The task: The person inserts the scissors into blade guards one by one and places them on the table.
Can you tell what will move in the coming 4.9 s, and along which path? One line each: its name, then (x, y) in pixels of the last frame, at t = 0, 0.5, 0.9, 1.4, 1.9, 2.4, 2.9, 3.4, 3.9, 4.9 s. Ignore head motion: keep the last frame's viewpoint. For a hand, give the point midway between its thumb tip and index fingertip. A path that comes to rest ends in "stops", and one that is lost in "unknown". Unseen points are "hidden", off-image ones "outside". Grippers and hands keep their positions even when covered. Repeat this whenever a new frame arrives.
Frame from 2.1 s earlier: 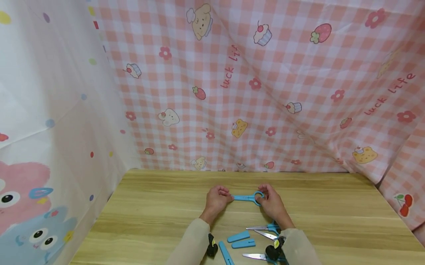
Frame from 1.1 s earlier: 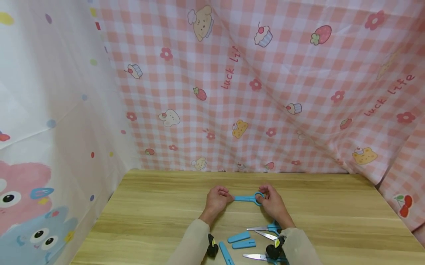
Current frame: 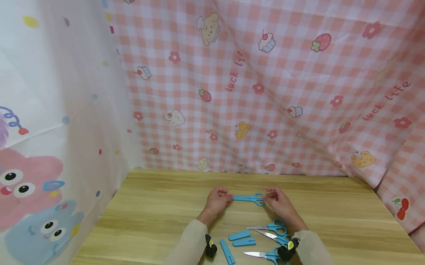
left hand: (229, 191) (229, 199) (229, 209) (234, 220) (237, 225) (237, 228) (238, 230) stops
right hand: (261, 191) (268, 197) (270, 205) (274, 211) (274, 212) (272, 214) (270, 216) (270, 219) stops

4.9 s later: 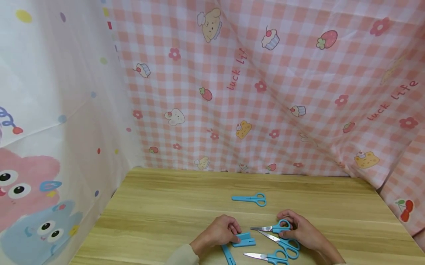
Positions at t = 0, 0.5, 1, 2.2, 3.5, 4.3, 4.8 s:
blue-handled scissors: (272, 229) (272, 229) (274, 228) (276, 224) (275, 217) (273, 216) (272, 215)
blue blade guard: (242, 236) (241, 235) (240, 233) (237, 230) (232, 227) (230, 223) (228, 222)
left hand: (237, 233) (237, 231) (237, 230) (235, 222) (232, 221) (232, 219) (231, 217)
right hand: (274, 222) (273, 222) (275, 222) (277, 218) (275, 211) stops

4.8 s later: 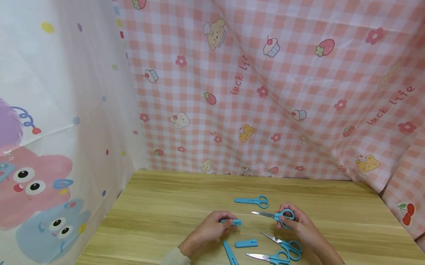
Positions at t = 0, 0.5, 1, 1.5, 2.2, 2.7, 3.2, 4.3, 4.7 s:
blue-handled scissors: (274, 216) (272, 217) (271, 217) (270, 217) (269, 217) (268, 218) stops
right hand: (274, 210) (271, 210) (271, 210) (269, 210) (268, 210) (268, 210) stops

